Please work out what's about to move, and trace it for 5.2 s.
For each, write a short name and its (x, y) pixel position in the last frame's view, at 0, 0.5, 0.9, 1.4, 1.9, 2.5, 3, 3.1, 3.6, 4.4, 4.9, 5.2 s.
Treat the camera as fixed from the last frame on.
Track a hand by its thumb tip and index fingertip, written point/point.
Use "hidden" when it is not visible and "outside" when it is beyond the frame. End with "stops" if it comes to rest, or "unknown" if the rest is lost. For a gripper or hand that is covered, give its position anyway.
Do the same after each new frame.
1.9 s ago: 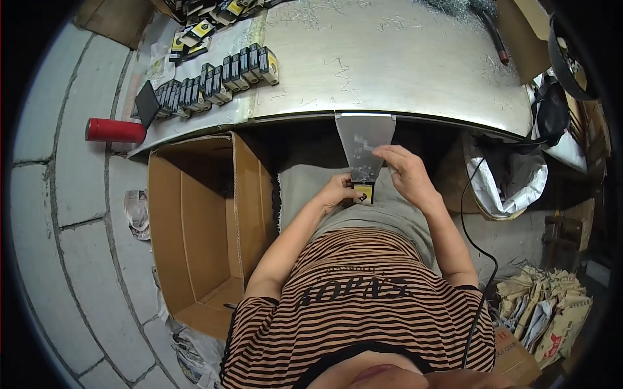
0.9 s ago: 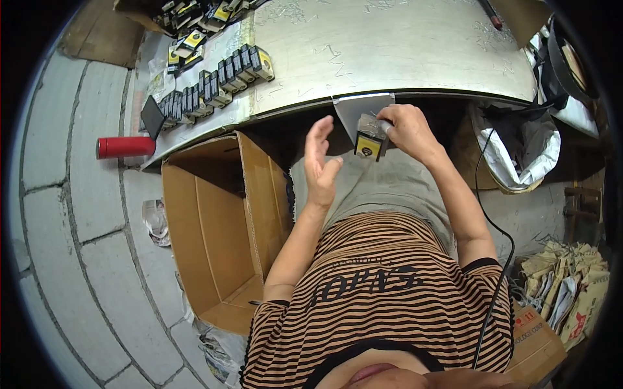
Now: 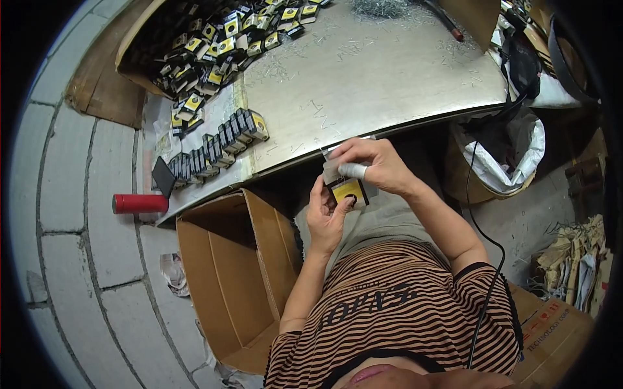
small yellow and black box: (348, 191) (351, 196) (340, 202) (326, 177) (259, 133) (261, 122) stops
small yellow and black box: hidden hidden hidden hidden hidden (190, 82) (321, 199) (334, 217) (369, 218) (349, 210) (333, 190) (330, 174)
bunch of small metal pins: hidden hidden hidden hidden hidden (332, 78) (338, 105) (330, 113) (346, 176) hidden hidden hidden
left hand: (350, 197)/(323, 171) (360, 204)/(326, 174) (351, 201)/(331, 183) (337, 178)/(299, 151) (266, 110)/(254, 105) (198, 80)/(179, 76) (320, 199)/(319, 188) (336, 218)/(334, 206) (368, 220)/(370, 204) (347, 204)/(346, 188) (331, 193)/(316, 172) (343, 185)/(312, 157)
right hand: (344, 168)/(337, 165) (341, 175)/(332, 144) (338, 183)/(321, 174) (323, 159)/(320, 157) (301, 100)/(286, 88) (347, 73)/(333, 59) (342, 94)/(335, 79) (330, 105)/(321, 88) (377, 177)/(351, 166) (359, 197)/(353, 194) (346, 150)/(341, 162) (318, 146)/(315, 133)

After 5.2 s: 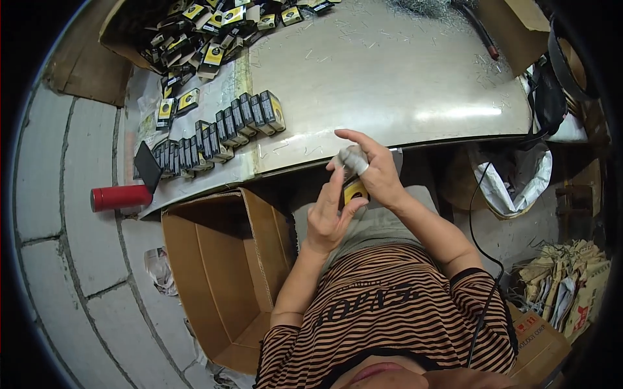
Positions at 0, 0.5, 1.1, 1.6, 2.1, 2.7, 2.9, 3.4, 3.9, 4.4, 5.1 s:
small yellow and black box: (353, 189) (342, 174) (339, 169) (326, 125) (277, 83) stops
small yellow and black box: (291, 16) (291, 16) (291, 16) (291, 16) (290, 20) (294, 31) (324, 77) (335, 205) (374, 217) (372, 216) (377, 223)
bunch of small metal pins: hidden hidden hidden hidden hidden hidden hidden (360, 95) (357, 115) (357, 115) (374, 205)
left hand: (363, 199)/(337, 168) (352, 177)/(329, 160) (347, 165)/(319, 133) (325, 105)/(315, 92) (297, 16)/(279, 20) (298, 41)/(271, 3) (346, 78)/(319, 52) (337, 199)/(334, 185) (377, 212)/(376, 211) (371, 208)/(372, 201) (376, 223)/(376, 205)
right hand: (343, 154)/(337, 134) (342, 150)/(332, 145) (344, 148)/(337, 142) (337, 103)/(326, 96) (336, 22)/(338, 7) (351, 58)/(352, 37) (363, 77)/(346, 53) (352, 85)/(347, 65) (390, 56)/(386, 42) (422, 71)/(419, 53) (405, 192)/(384, 181)

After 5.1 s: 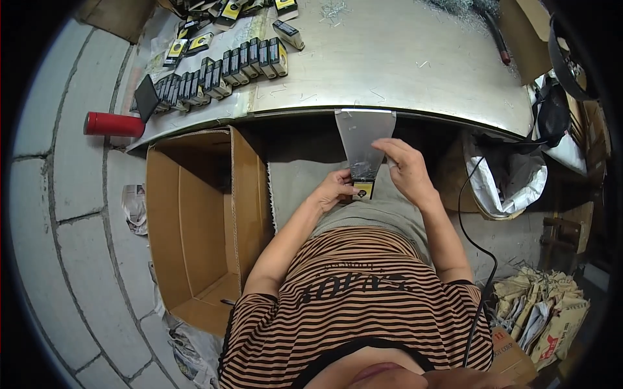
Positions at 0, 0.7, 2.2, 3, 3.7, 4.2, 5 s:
small yellow and black box: (362, 191) (361, 193) (356, 158) (366, 170) (356, 164) (350, 169) (334, 139)
left hand: (362, 190)/(365, 173) (360, 182)/(365, 182) (349, 159)/(334, 128) (363, 167)/(356, 138) (352, 169)/(331, 133) (355, 166)/(343, 150) (336, 121)/(317, 92)
right hand: (397, 160)/(377, 144) (381, 177)/(372, 167) (378, 141)/(373, 131) (391, 145)/(383, 134) (373, 130)/(362, 107) (355, 144)/(346, 132) (338, 116)/(332, 111)

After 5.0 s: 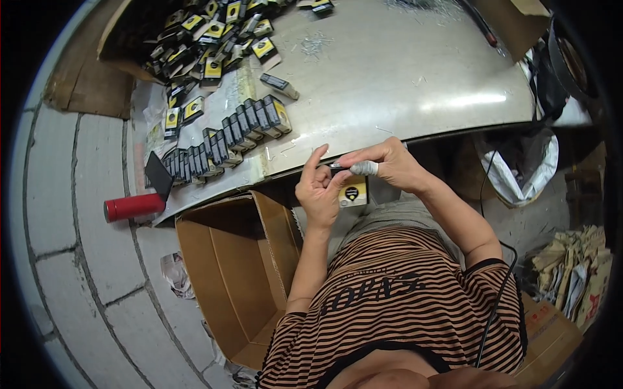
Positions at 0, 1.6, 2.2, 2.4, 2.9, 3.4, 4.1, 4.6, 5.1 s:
small yellow and black box: (351, 188) (284, 104) stops
small yellow and black box: (264, 50) (218, 45) (348, 113) (356, 112) (348, 218) (387, 217) (379, 223) (388, 185) (375, 202)
bunch of small metal pins: (313, 46) hidden (368, 69) (352, 78) (373, 99) (382, 188) hidden hidden hidden
left hand: (350, 170)/(324, 145) (210, 61)/(206, 49) (340, 100)/(347, 73) (364, 120)/(347, 100) (350, 211)/(343, 195) (387, 217)/(387, 199) (381, 219)/(383, 211) (370, 219)/(352, 184) (375, 207)/(361, 181)
right hand: (351, 169)/(344, 163) (259, 89)/(244, 79) (398, 65)/(386, 43) (364, 92)/(349, 67) (391, 90)/(386, 65) (409, 184)/(384, 171) (404, 203)/(392, 193) (405, 171)/(397, 163) (406, 166)/(389, 169)

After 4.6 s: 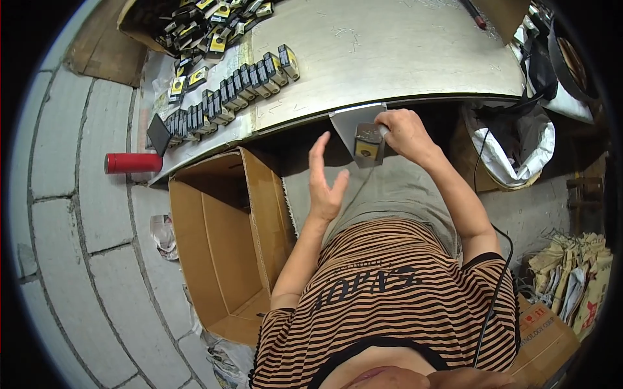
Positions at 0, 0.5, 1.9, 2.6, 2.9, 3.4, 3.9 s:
small yellow and black box: (367, 145) (350, 155) (337, 139) (311, 89) (302, 72) (288, 96) (302, 86)
row of small yellow and black boxes: (236, 94) (236, 94) (236, 94) (236, 94) (236, 94) (235, 103) (220, 117)
left hand: (345, 172)/(328, 137) (349, 159)/(337, 135) (345, 135)/(317, 102) (312, 33)/(306, 34) (248, 51)/(242, 57) (228, 91)/(218, 95) (247, 74)/(240, 68)
right hand: (384, 131)/(376, 124) (377, 116)/(363, 123) (338, 122)/(332, 117) (337, 30)/(335, 23) (305, 54)/(304, 38) (275, 93)/(257, 77) (310, 103)/(282, 74)

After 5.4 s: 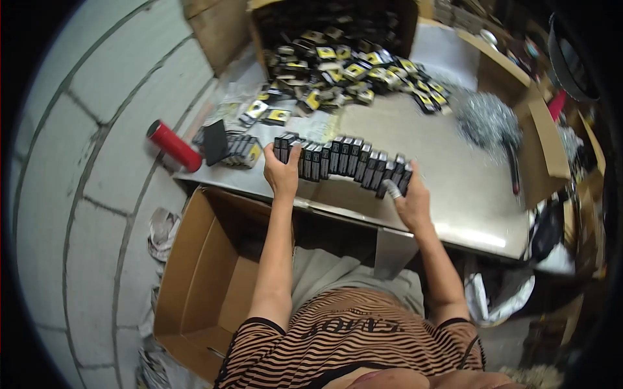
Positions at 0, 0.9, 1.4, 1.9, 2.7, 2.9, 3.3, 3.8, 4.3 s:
row of small yellow and black boxes: (344, 158) (379, 191) stops
left hand: (300, 145)/(279, 143) (335, 169)/(319, 170) stops
right hand: (386, 183)/(414, 160) (425, 185)/(435, 196) stops

